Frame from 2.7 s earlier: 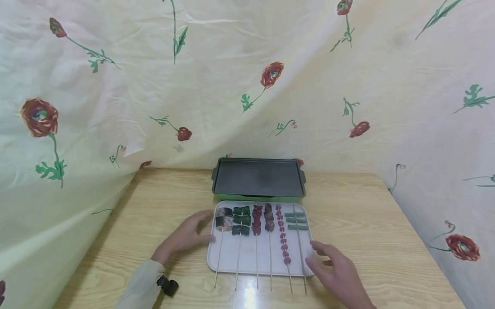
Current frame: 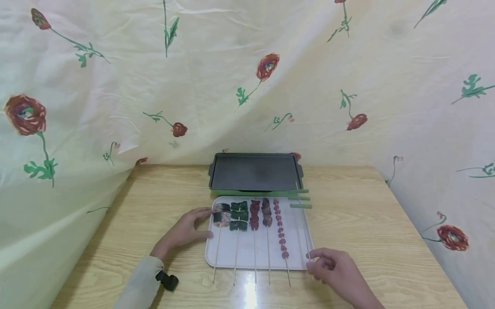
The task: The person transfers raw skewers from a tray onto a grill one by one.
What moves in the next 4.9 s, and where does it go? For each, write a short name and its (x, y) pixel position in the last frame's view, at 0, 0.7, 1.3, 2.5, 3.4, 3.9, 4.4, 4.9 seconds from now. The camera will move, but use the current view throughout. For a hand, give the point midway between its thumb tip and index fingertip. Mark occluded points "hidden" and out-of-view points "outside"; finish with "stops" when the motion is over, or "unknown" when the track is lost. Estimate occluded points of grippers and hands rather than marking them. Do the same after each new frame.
green bean skewer: (299, 199) (299, 165) (292, 161) (291, 165) stops
right hand: (314, 262) (309, 214) (303, 203) (309, 202) (315, 235) (304, 263) (296, 276) (294, 276)

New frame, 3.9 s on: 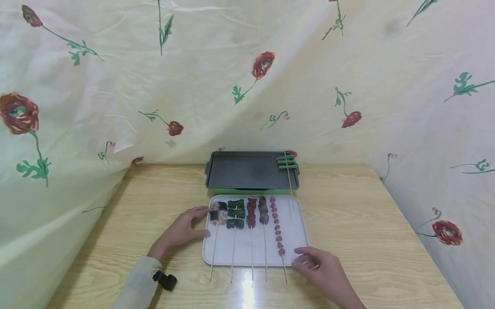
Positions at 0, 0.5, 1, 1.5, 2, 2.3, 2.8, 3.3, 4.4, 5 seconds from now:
small red sausage skewer: (278, 227) (278, 227) (277, 227) (277, 228) (279, 228) (279, 226) (281, 215) (286, 183) (279, 163) (277, 167)
right hand: (301, 259) (292, 272) (291, 272) (292, 274) (295, 275) (297, 275) (299, 265) (301, 231) (292, 197) (291, 196)

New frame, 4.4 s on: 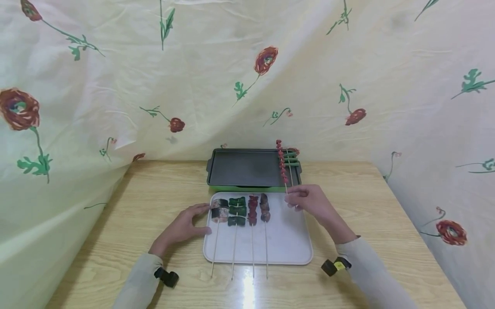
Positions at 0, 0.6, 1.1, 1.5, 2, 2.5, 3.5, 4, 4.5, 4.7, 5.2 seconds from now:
small red sausage skewer: (282, 161) (279, 165) (277, 169) stops
right hand: (294, 195) (293, 194) (291, 196) (289, 198) (292, 201) (298, 214) (283, 253) (279, 263) stops

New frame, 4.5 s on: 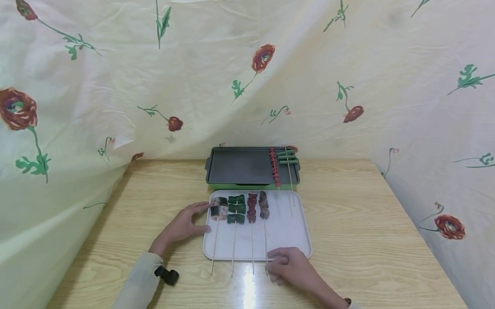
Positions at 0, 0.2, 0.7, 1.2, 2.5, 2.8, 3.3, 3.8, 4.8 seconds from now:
brown meat skewer: (264, 206) (264, 206) (265, 205) (265, 206) (264, 196) (263, 185) (269, 162) (272, 149) (267, 154)
right hand: (275, 262) (274, 262) (275, 260) (279, 259) (281, 258) (280, 247) (283, 217) (285, 197) (279, 190)

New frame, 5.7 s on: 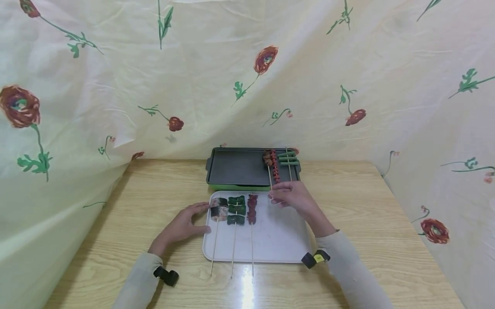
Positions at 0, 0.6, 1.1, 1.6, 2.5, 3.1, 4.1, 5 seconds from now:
right hand: (279, 191) (280, 197) (281, 207) (285, 212) (267, 248) (263, 255) (260, 251) (264, 252)

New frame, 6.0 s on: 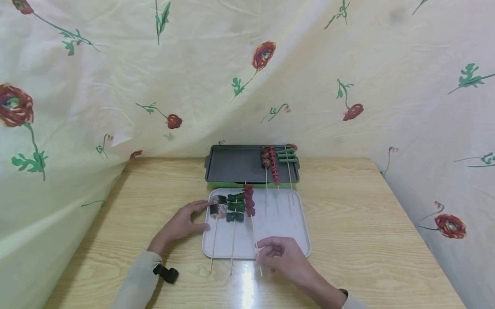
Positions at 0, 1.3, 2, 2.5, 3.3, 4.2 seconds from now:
dark red meat skewer: (249, 200) (257, 152) (256, 151) (255, 154) stops
right hand: (265, 253) (268, 192) (267, 183) (265, 182) (265, 180) (266, 190)

